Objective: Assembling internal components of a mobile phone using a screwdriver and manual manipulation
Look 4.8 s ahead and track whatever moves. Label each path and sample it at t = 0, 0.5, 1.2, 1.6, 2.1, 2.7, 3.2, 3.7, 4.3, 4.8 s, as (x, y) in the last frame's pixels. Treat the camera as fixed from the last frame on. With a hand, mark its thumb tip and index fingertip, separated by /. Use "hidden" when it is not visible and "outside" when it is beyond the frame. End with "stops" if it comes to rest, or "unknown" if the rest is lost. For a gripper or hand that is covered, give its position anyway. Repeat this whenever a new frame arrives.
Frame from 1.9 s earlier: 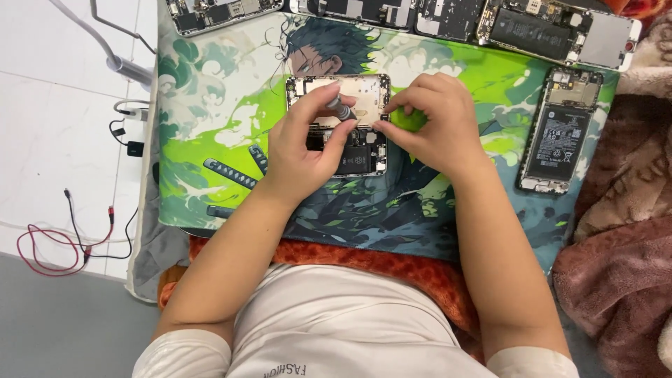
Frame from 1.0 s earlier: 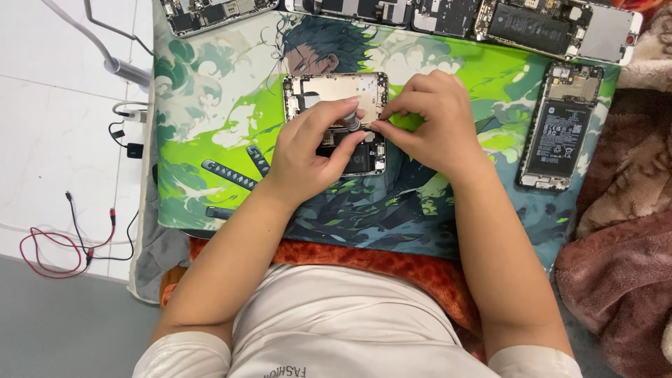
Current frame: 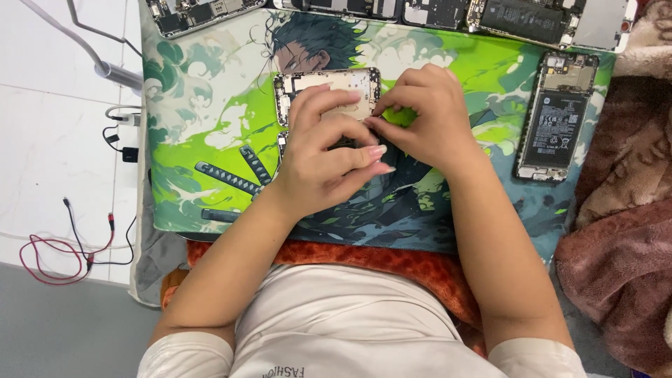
silver precision screwdriver: hidden hidden (354, 130) (326, 93) (325, 91) (313, 89) (308, 89) stops
left hand: (389, 163)/(376, 159) (377, 151)/(362, 157) (356, 136)/(359, 115) (331, 101)/(317, 67) (335, 98)/(314, 63) (327, 98)/(301, 64) (321, 94)/(293, 61) (321, 98)/(290, 62) stops
right hand: (371, 121)/(380, 116) (369, 119)/(381, 115) (368, 121)/(380, 116) (372, 108)/(372, 110) (350, 109)/(353, 104) (345, 102)/(345, 103) (344, 102)/(346, 102) (342, 108)/(349, 107) (340, 112)/(346, 102) (345, 109)/(348, 109)

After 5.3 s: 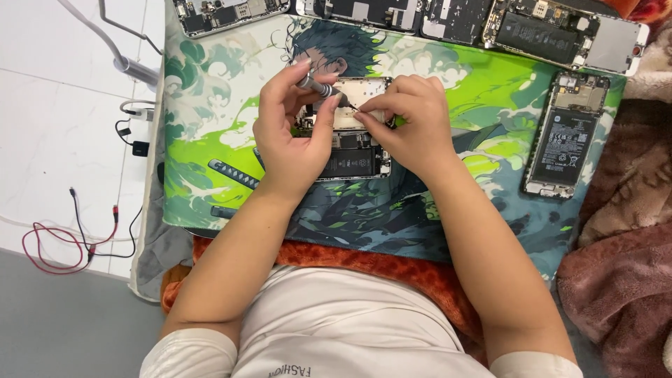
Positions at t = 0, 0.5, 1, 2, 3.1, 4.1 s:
silver precision screwdriver: (327, 90) (321, 89) (326, 90) (333, 97) (348, 117) hidden
left hand: (337, 102)/(308, 66) (330, 99)/(297, 62) (336, 102)/(307, 66) (343, 104)/(323, 67) (355, 130)/(350, 97) (374, 136)/(366, 139)
right hand: (359, 115)/(364, 117) (362, 115)/(361, 110) (358, 115)/(362, 114) (362, 112)/(361, 115) (380, 139)/(401, 120) (387, 137)/(402, 122)

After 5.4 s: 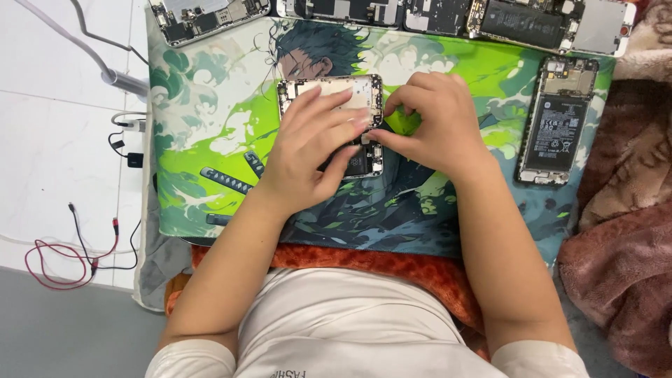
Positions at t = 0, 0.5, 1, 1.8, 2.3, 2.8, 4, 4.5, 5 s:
left hand: (356, 149)/(365, 127) (343, 108)/(332, 68) (352, 113)/(330, 71) (345, 111)/(329, 72) (342, 111)/(317, 70) stops
right hand: (377, 134)/(391, 118) (377, 116)/(379, 113) (364, 116)/(365, 118) (364, 114)/(365, 112) (363, 119)/(362, 111) (362, 119)/(361, 119) (368, 118)/(366, 118) (366, 118)/(364, 121) (366, 123)/(365, 120)

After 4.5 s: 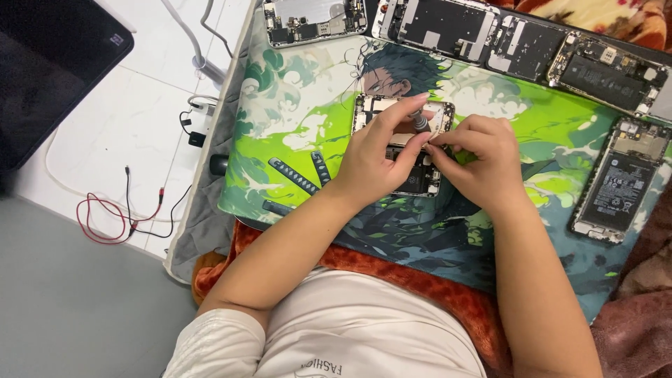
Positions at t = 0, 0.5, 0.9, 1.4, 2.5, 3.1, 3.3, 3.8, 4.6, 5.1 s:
silver precision screwdriver: (420, 122) (417, 124) (407, 125) (395, 120) (381, 137) hidden hidden hidden (369, 118) (386, 119)
left hand: (422, 133)/(422, 93) (420, 134)/(417, 94) (414, 136)/(405, 98) (399, 130)/(377, 86) (388, 148)/(382, 115) (408, 158)/(415, 142) (417, 149)/(413, 152) (408, 154)/(415, 157) (381, 128)/(354, 85) (396, 129)/(379, 98)
right hand: (434, 143)/(433, 145) (432, 148)/(433, 144) (456, 135)/(456, 145) (440, 149)/(451, 151) (433, 155)/(450, 152) stops

